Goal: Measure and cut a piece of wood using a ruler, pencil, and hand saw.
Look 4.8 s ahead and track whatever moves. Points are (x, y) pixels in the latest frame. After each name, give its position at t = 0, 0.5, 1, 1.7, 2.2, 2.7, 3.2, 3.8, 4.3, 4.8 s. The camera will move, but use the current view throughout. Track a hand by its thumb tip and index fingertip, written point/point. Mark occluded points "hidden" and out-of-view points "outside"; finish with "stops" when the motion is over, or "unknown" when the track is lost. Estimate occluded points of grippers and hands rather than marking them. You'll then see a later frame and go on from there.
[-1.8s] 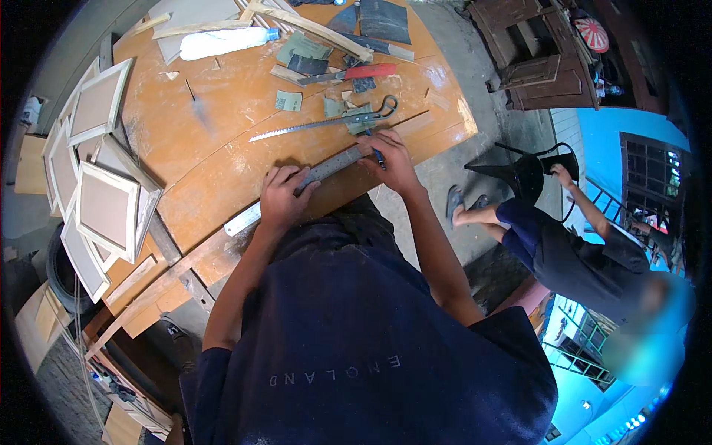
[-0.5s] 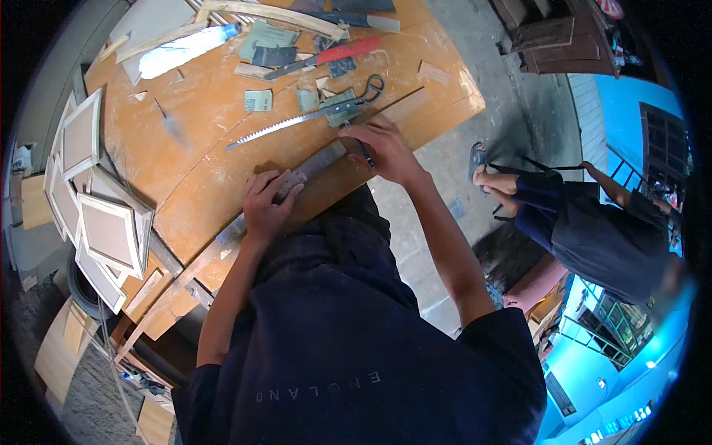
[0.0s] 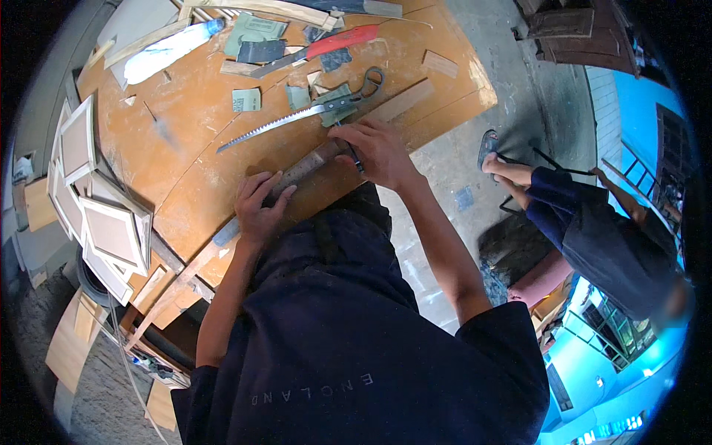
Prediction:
blue pencil: (356, 160) (321, 149) (329, 131) (332, 133) (333, 135) (313, 196) (290, 222) (290, 221) (291, 220) (326, 219)
left hand: (289, 189)/(279, 174) (296, 180)/(285, 165) (237, 210)/(226, 199) (257, 204)/(246, 199) (258, 195)/(250, 191) (258, 195)/(253, 191) (256, 197)/(253, 192) (254, 195)/(250, 190) (253, 193)/(249, 188) (260, 205)/(253, 195)
right hand: (341, 157)/(334, 132) (308, 158)/(309, 138) (316, 149)/(322, 126) (318, 148)/(326, 129) (316, 149)/(324, 130) (275, 195)/(283, 180) (277, 218)/(281, 211) (275, 215)/(278, 211) (277, 216)/(279, 210) (307, 212)/(312, 210)

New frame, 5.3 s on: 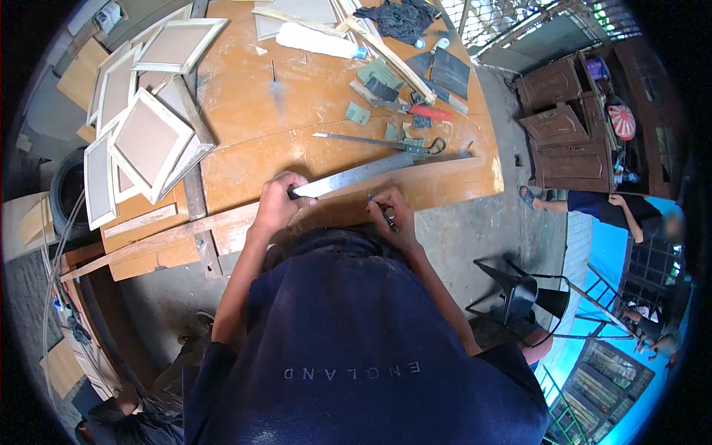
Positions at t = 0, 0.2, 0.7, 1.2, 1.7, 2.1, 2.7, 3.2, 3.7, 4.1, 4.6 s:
steel ruler: (345, 178) (340, 165) (301, 177) (304, 195) stops
blue pencil: (386, 216) (386, 211) (357, 188) (356, 184) (356, 185) (356, 185) (358, 185) (357, 184) (361, 188) (340, 196) (338, 197)
left hand: (311, 200)/(302, 186) (304, 199)/(289, 190) (306, 224)/(301, 226) (307, 218)/(305, 233) (306, 211)/(302, 214) (307, 211)/(304, 214) (307, 199)/(290, 181) unknown
right hand: (373, 202)/(376, 203) (369, 202)/(373, 198) (347, 179)/(345, 173) (346, 178)/(347, 169) (347, 179)/(347, 171) (347, 179)/(346, 170) (347, 180)/(346, 170) (347, 180)/(346, 169) (343, 176)/(343, 167) (327, 191)/(330, 188) (325, 192)/(327, 190)

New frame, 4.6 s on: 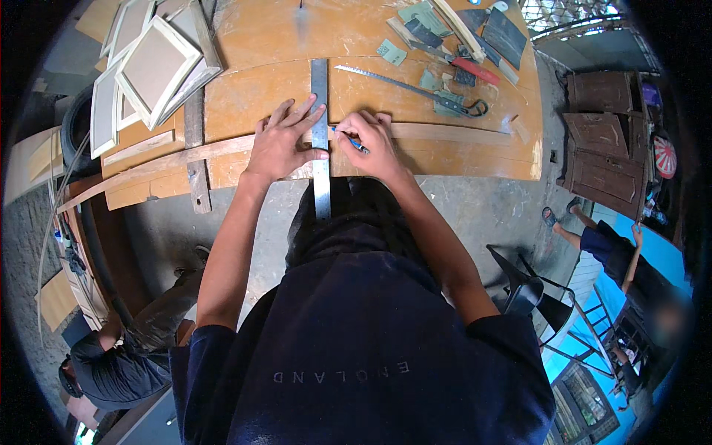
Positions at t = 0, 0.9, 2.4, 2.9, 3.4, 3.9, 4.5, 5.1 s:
steel ruler: (320, 138) (319, 138) (306, 59) stops
blue pencil: (353, 141) (357, 150) (449, 74) (438, 77) stops
narrow hand saw with black handle: (416, 89) (416, 89) (416, 89) (411, 88) (405, 80) (484, 49) (440, 173) (437, 149)
long thin wooden strip: (303, 135) (303, 135) (303, 135) (347, 115) (319, 146) (311, 154) (305, 148) (364, 138)
right hand: (339, 135)/(342, 132) (341, 152)/(345, 147) (445, 80)/(453, 82) (424, 106)/(430, 92) (423, 95)/(421, 80) (480, 81)/(481, 74) (431, 205)/(437, 196) (429, 194)/(438, 167)

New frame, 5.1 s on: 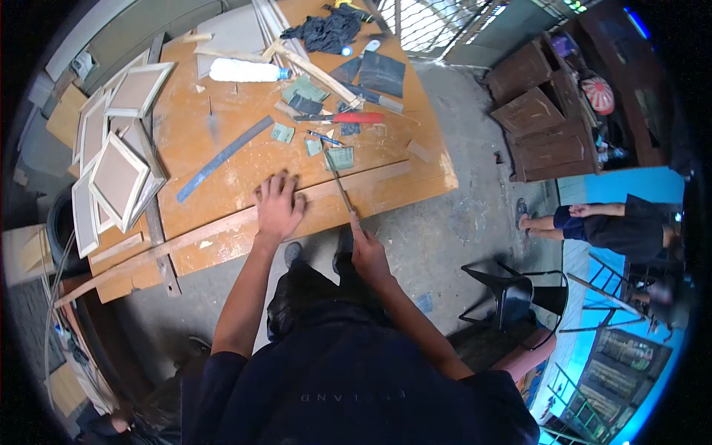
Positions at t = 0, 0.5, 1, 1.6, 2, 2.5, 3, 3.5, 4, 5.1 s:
narrow hand saw with black handle: (346, 200) (343, 212) (344, 220) (342, 217) (341, 218) (342, 214) (340, 207) (337, 197) stops
long thin wooden strip: (249, 216) (261, 224) (263, 223) (265, 221) stops
left hand: (300, 197)/(296, 179) (326, 211)/(319, 196) (327, 209)/(328, 190) (317, 212)/(330, 199) (315, 213)/(330, 200) (321, 210)/(327, 200) stops
right hand: (356, 241)/(354, 215) (349, 257)/(349, 230) (353, 266)/(354, 240) (352, 265)/(350, 240) (350, 263)/(347, 238) (352, 260)/(348, 233) (349, 254)/(345, 225) (348, 245)/(343, 216) stops

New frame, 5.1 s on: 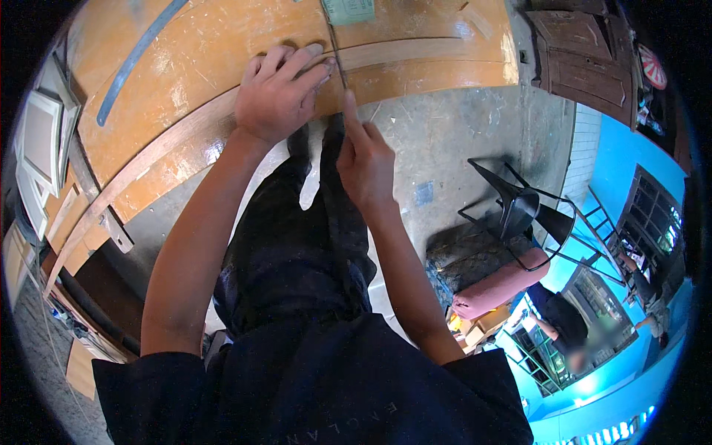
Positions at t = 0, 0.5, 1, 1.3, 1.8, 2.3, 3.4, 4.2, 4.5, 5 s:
narrow hand saw with black handle: (339, 65) (335, 51) (335, 66) (336, 60) (331, 60) (339, 85) (345, 87) (354, 128) (345, 97) (337, 83)
left hand: (308, 82)/(328, 65) (310, 78)/(325, 63) (311, 79)/(320, 66) (314, 78)/(323, 65) (309, 78)/(318, 65) (308, 79)/(318, 65) (318, 56)/(310, 36) (316, 53)/(298, 47) (319, 62)/(303, 51) (321, 75)/(308, 52)
right hand: (352, 137)/(347, 92) (343, 121)/(344, 76) (349, 136)/(343, 95) (348, 128)/(342, 86) (345, 123)/(342, 82) (354, 157)/(349, 116) (355, 143)/(351, 154) (376, 188)/(366, 216) (362, 153)/(359, 183) (352, 133)/(347, 163)

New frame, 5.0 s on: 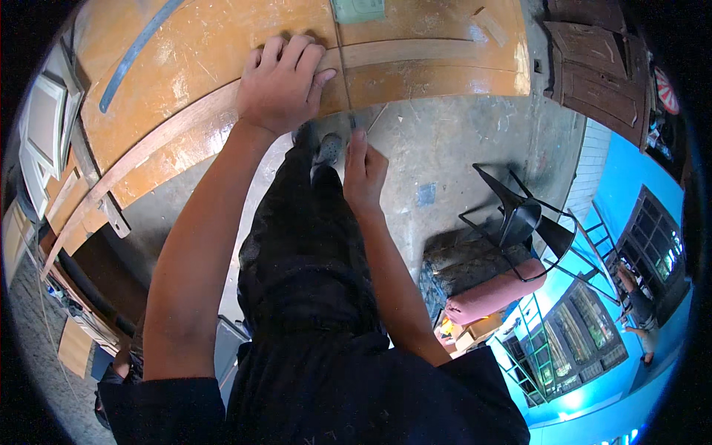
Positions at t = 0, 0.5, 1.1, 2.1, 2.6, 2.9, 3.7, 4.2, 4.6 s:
narrow hand saw with black handle: (345, 80) (348, 89) (350, 122) (356, 118) (359, 118) (347, 99) (361, 125) (363, 83) (363, 83)
left hand: (329, 71)/(317, 47) (327, 67)/(318, 45) (331, 79)/(323, 57) (331, 83)/(328, 64) (330, 84)/(326, 66) (327, 82)/(322, 63) (333, 80)/(329, 60) stops
right hand: (357, 132)/(349, 162) (356, 139)/(350, 167) (361, 184)/(351, 203) (366, 182)/(356, 209) (373, 186)/(364, 216) (359, 150)/(349, 186) (371, 190)/(359, 220) (380, 122)/(361, 144) (374, 127)/(361, 134)

